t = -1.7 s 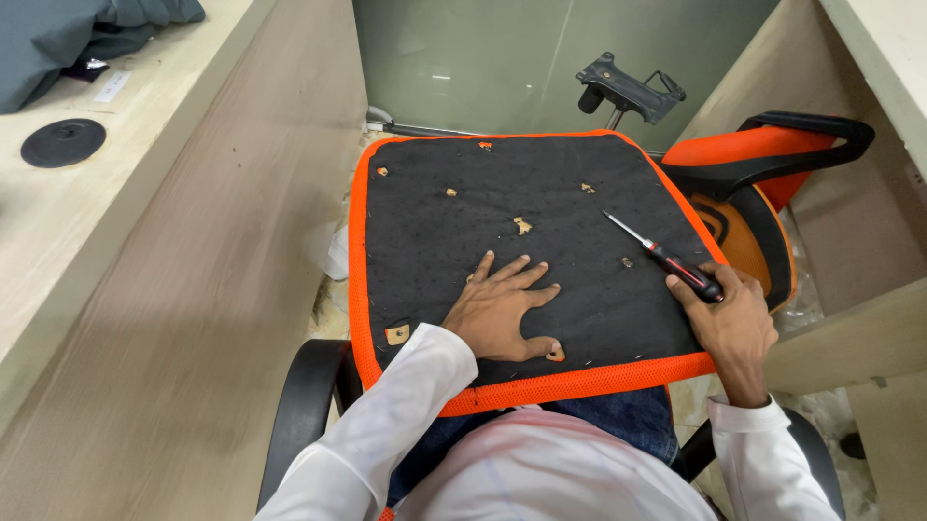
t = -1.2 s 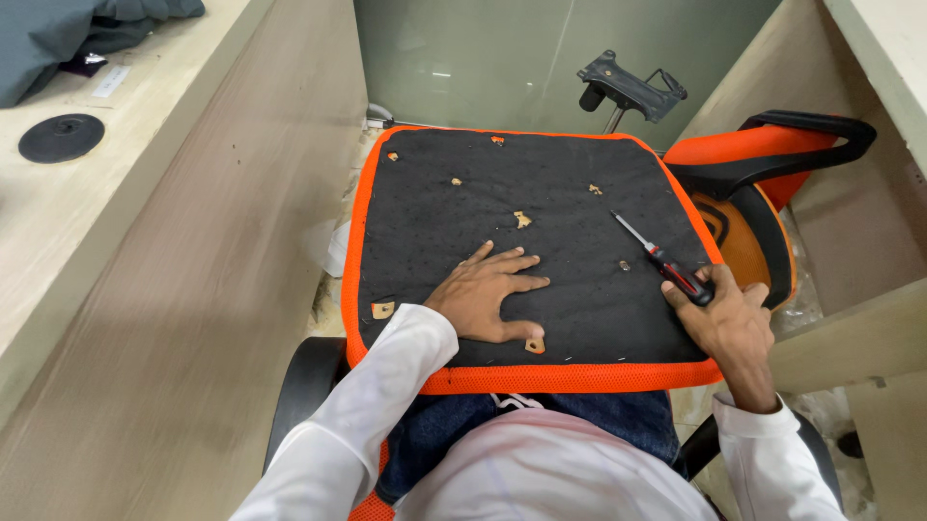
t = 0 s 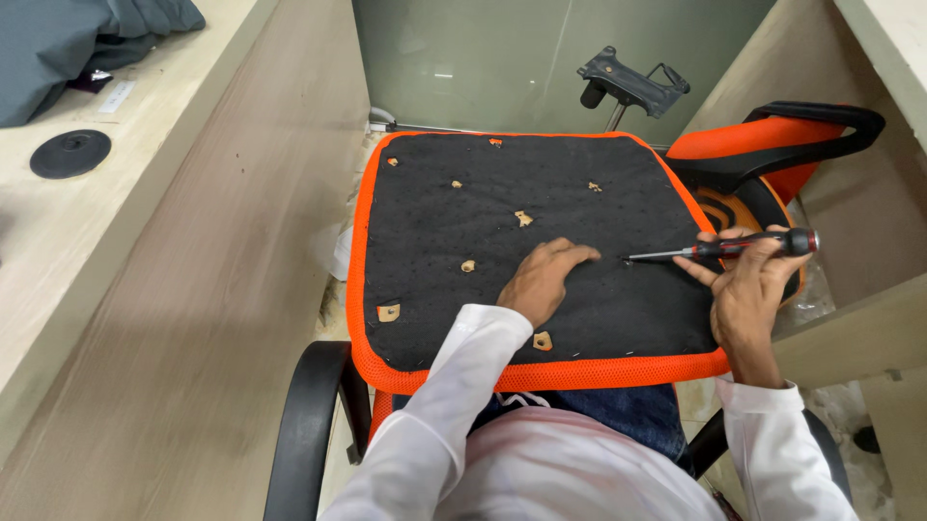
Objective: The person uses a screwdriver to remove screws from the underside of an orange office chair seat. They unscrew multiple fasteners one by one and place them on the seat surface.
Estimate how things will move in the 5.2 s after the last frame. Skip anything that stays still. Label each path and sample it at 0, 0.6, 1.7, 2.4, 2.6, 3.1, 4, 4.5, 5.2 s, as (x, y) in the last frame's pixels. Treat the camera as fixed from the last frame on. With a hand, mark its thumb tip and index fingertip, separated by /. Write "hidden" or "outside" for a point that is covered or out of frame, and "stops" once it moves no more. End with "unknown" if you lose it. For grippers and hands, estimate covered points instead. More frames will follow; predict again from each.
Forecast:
red and black screwdriver: (724, 247) (720, 231) (694, 207) (684, 206) (684, 207) (689, 205) (682, 208) stops
left hand: (555, 274)/(595, 255) (644, 282)/(636, 281) (632, 259)/(629, 256) (628, 263)/(620, 266) (627, 265)/(620, 264) (627, 268)/(620, 265) (628, 263)/(626, 261) (630, 264)/(624, 259) (637, 264)/(629, 254)
right hand: (768, 233)/(770, 225) (696, 234)/(735, 196) (654, 228)/(677, 212) (642, 233)/(670, 215) (642, 234)/(671, 216) (646, 232)/(675, 213) (642, 234)/(681, 220) (646, 233)/(667, 203) (641, 238)/(663, 207)

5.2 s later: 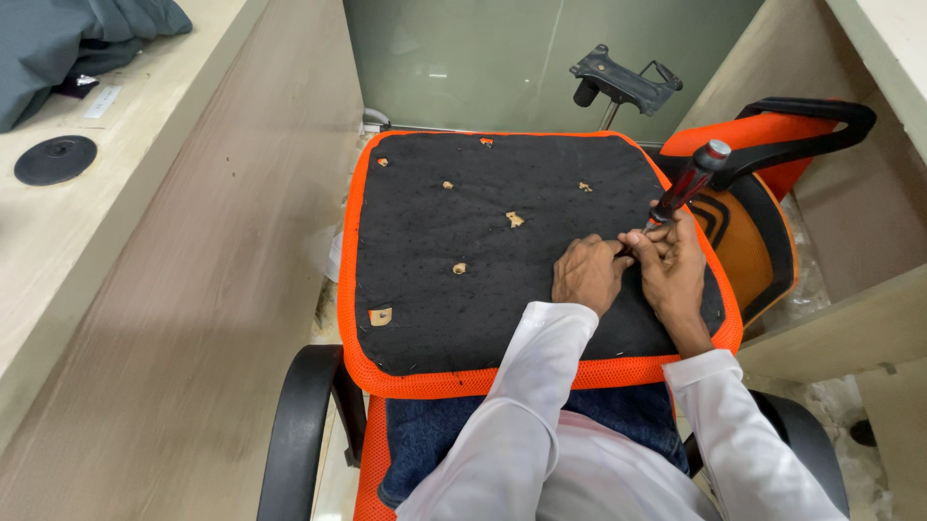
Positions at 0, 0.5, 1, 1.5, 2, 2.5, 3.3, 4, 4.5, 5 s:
red and black screwdriver: (674, 200) (661, 197) (687, 216) (673, 206) (672, 201) (680, 208) (672, 202) (669, 197) (675, 202) (679, 202)
right hand: (632, 235)/(655, 204) (624, 235)/(656, 204) (642, 228)/(681, 196) (642, 224)/(672, 193) (647, 221)/(659, 203) (656, 218)/(668, 212) (668, 219)/(668, 211) (663, 220)/(658, 198) (668, 220)/(656, 198) (676, 216)/(656, 203)

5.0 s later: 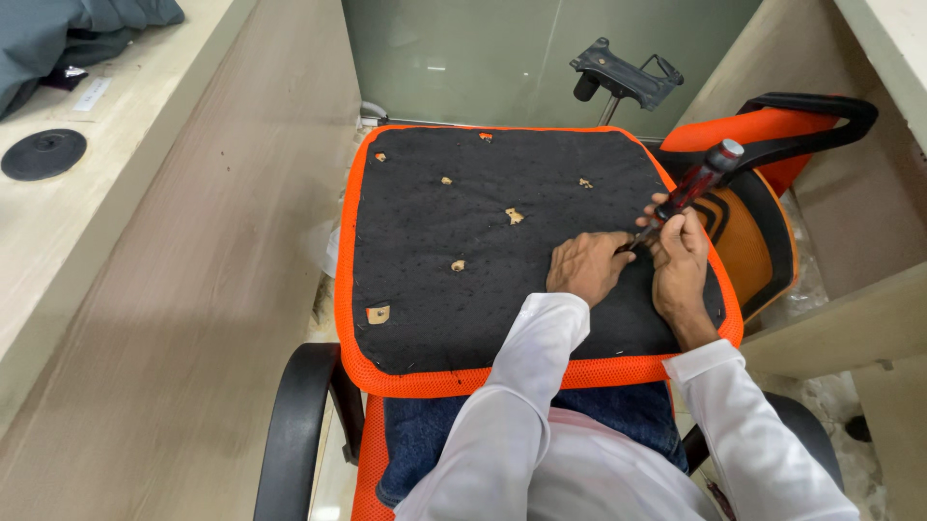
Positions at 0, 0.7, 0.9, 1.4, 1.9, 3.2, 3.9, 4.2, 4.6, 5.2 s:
right hand: (677, 213)/(656, 199) (672, 216)/(664, 197) (665, 216)/(688, 205) (660, 219)/(652, 204) (648, 221)/(663, 207) (667, 217)/(653, 196) (649, 218)/(665, 210) (655, 221)/(659, 218) (638, 225)/(651, 208) (644, 222)/(656, 197)

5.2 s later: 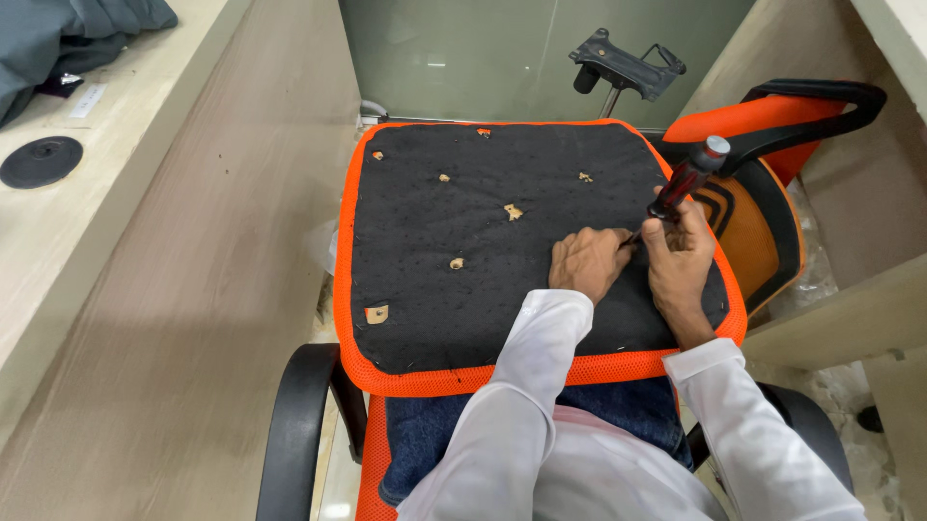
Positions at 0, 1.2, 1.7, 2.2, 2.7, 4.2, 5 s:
right hand: (645, 218)/(657, 192) (663, 216)/(669, 197) (668, 213)/(657, 189) (663, 213)/(657, 200) (655, 215)/(662, 200) (651, 217)/(666, 200) (665, 214)/(655, 199)

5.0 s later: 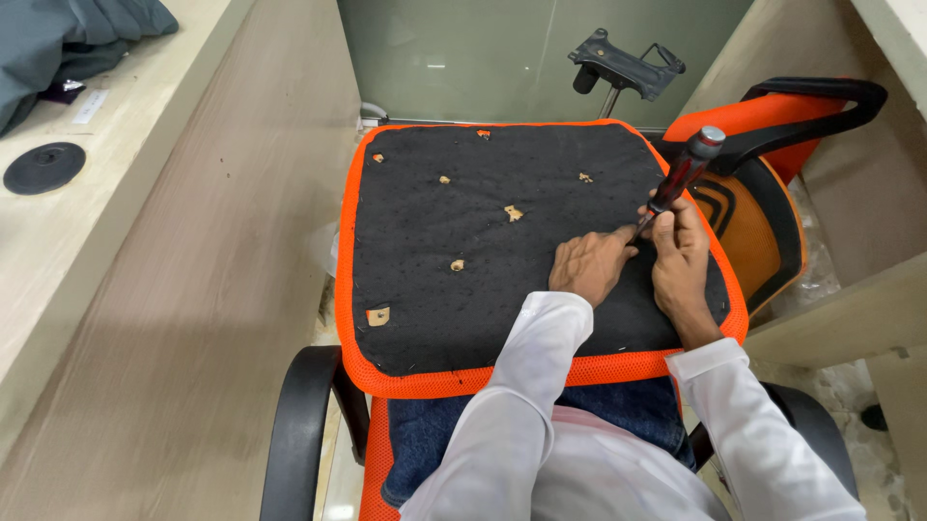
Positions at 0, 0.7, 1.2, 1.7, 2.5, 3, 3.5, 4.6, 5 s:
right hand: (663, 213)/(653, 198) (661, 212)/(653, 196) (660, 212)/(646, 192) (660, 214)/(654, 194) (669, 210)/(655, 196) (640, 222)/(669, 208) (650, 216)/(669, 200) (653, 218)/(674, 193) (656, 215)/(647, 193)

